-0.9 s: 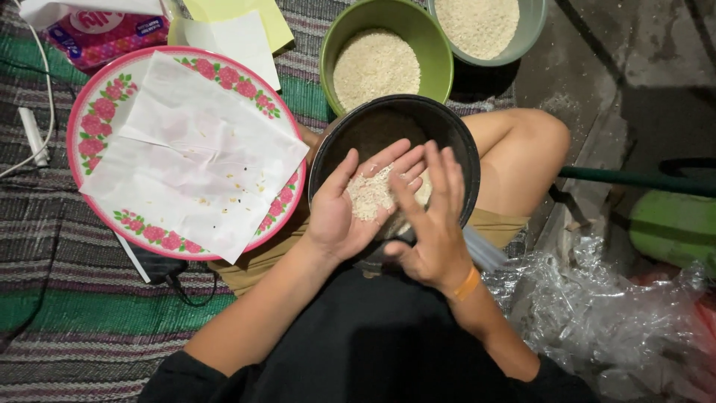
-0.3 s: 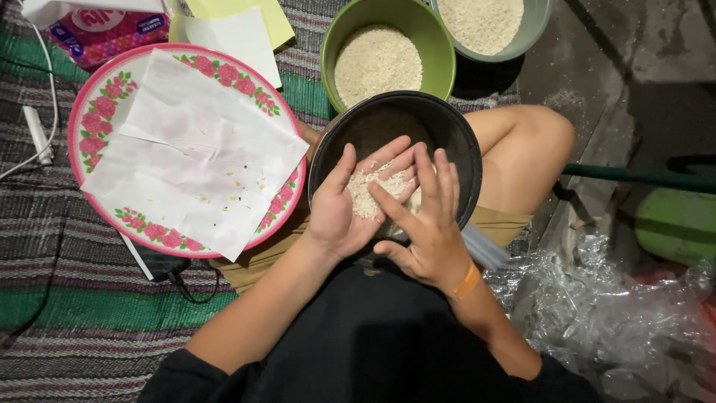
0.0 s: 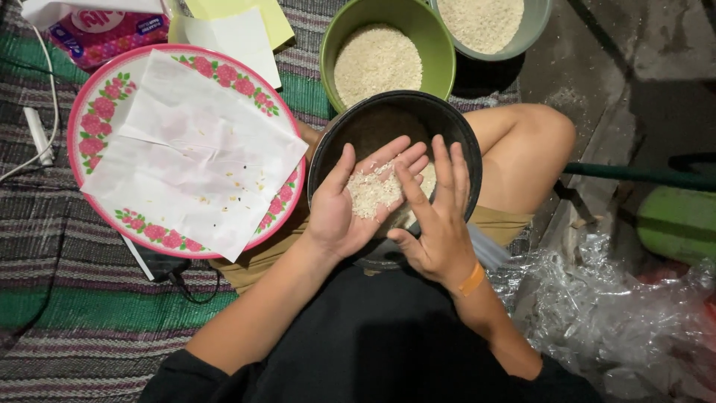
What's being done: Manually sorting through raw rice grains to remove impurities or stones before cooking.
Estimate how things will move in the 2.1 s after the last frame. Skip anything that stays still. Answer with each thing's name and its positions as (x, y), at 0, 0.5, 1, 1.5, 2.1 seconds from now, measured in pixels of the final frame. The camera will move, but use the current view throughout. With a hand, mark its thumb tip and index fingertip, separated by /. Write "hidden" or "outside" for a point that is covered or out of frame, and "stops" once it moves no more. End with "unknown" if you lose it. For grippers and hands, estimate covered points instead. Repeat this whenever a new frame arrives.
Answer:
left hand: (342, 140)/(404, 135) (347, 138)/(408, 136) (369, 160)/(412, 146) (372, 166)/(419, 152) (362, 158)/(416, 138)
right hand: (384, 237)/(395, 165) (380, 209)/(381, 173) (389, 202)/(393, 185) (413, 204)/(415, 185) (410, 206)/(425, 176)

